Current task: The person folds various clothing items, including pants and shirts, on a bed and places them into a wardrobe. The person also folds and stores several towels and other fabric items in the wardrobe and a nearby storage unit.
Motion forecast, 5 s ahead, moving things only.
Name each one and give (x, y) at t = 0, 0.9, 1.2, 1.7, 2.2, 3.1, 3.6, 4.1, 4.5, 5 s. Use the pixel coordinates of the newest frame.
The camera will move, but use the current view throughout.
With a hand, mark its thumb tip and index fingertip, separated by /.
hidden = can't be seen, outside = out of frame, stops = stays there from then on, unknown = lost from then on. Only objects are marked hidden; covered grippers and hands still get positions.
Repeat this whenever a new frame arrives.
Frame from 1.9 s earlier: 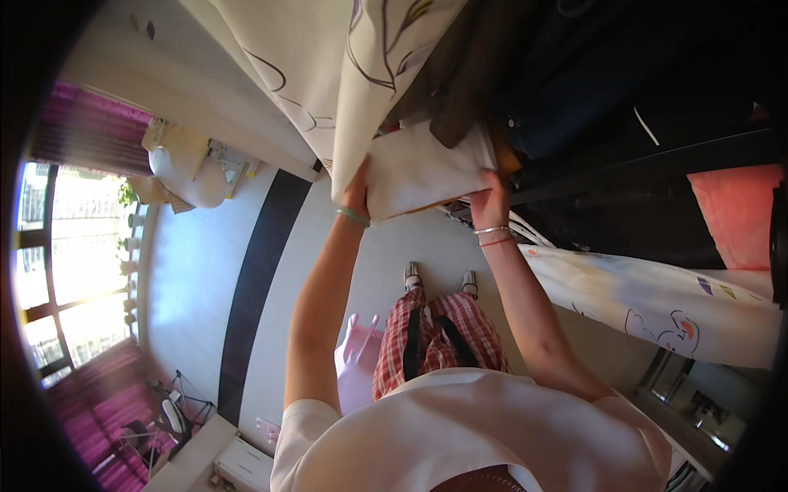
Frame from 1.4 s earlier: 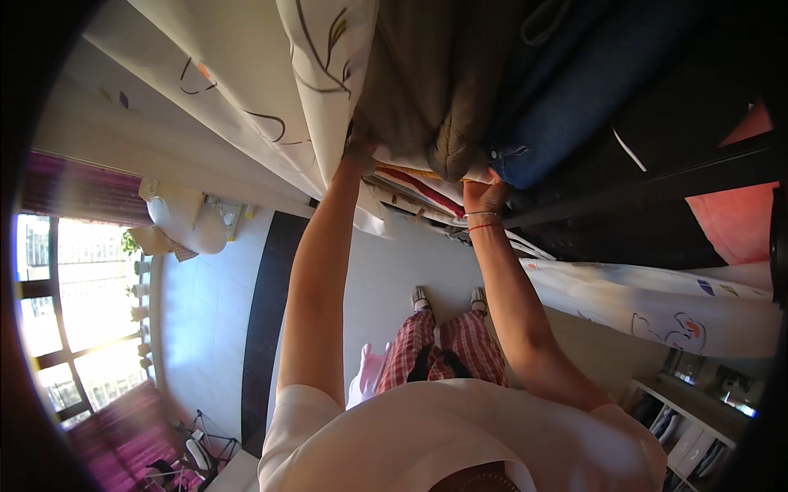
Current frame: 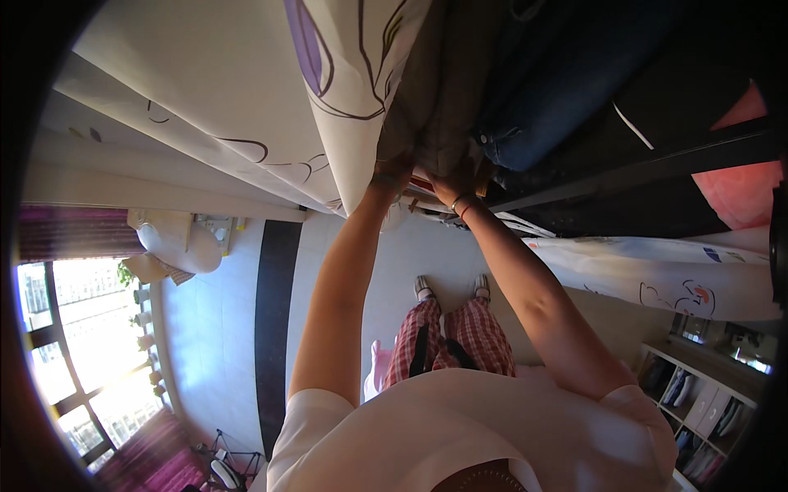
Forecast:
stack of folded white and mustard clothes: (425, 176) (459, 184) (459, 184) hidden hidden hidden hidden hidden hidden hidden
white curtain with rabbit print: (659, 278) (659, 278) (659, 278) (678, 253) (723, 238) (750, 257) (685, 365) stops
left hand: (416, 157)/(409, 133) (410, 214)/(399, 188) (462, 234)/(454, 208) (696, 202)/(687, 180) (703, 151)/(682, 141) (647, 100)/(617, 74) (701, 331)/(713, 305) (673, 379)/(668, 379) (670, 384)/(663, 390) (678, 387)/(672, 394)
right hand: (420, 167)/(446, 138) (440, 209)/(425, 192) (533, 253)/(518, 233) (650, 290)/(650, 255) (734, 249)/(774, 229) unknown

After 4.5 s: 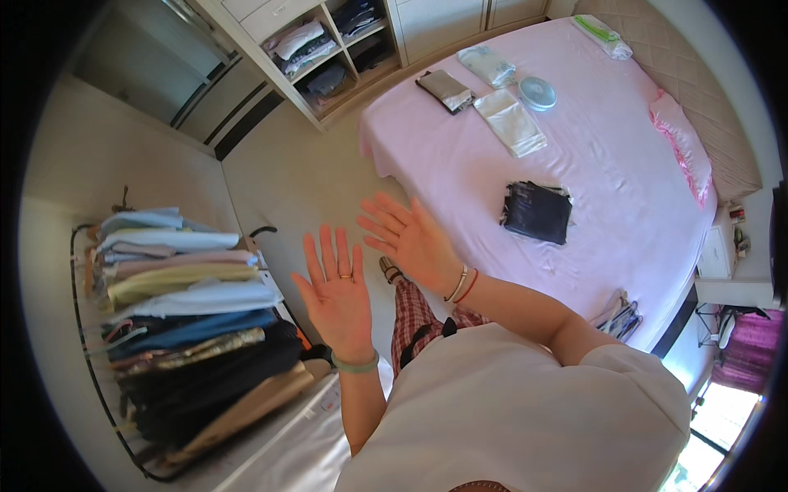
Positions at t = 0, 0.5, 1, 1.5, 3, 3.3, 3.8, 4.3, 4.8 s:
sliding wardrobe door with floral panel: (441, 25) (441, 25) (441, 25) (441, 25) outside outside outside outside outside
left hand: (291, 275)/(308, 234) (258, 102)/(279, 84) (310, 17)/(330, 13) outside outside outside outside outside (293, 3)/outside
right hand: (417, 197)/(376, 196) (358, 68)/(333, 71) (382, 10)/(367, 13) outside outside outside outside outside outside

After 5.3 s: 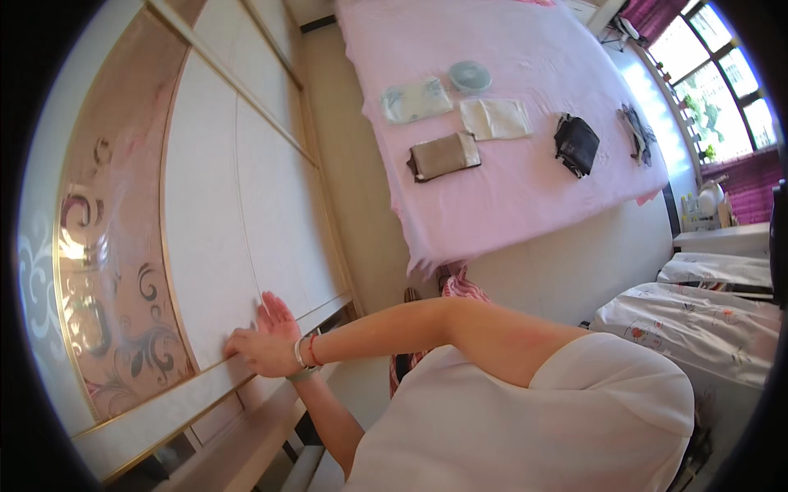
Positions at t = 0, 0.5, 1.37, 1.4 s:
sliding wardrobe door with floral panel: (179, 234) (182, 307) (181, 291) (179, 284)
left hand: (241, 359)/(227, 352) (264, 344)/(270, 323) (292, 312)/(296, 305) (292, 308)/(297, 301)
right hand: (251, 364)/(228, 352) (273, 386)/(246, 376) (271, 396)/(258, 400) (268, 389)/(256, 392)

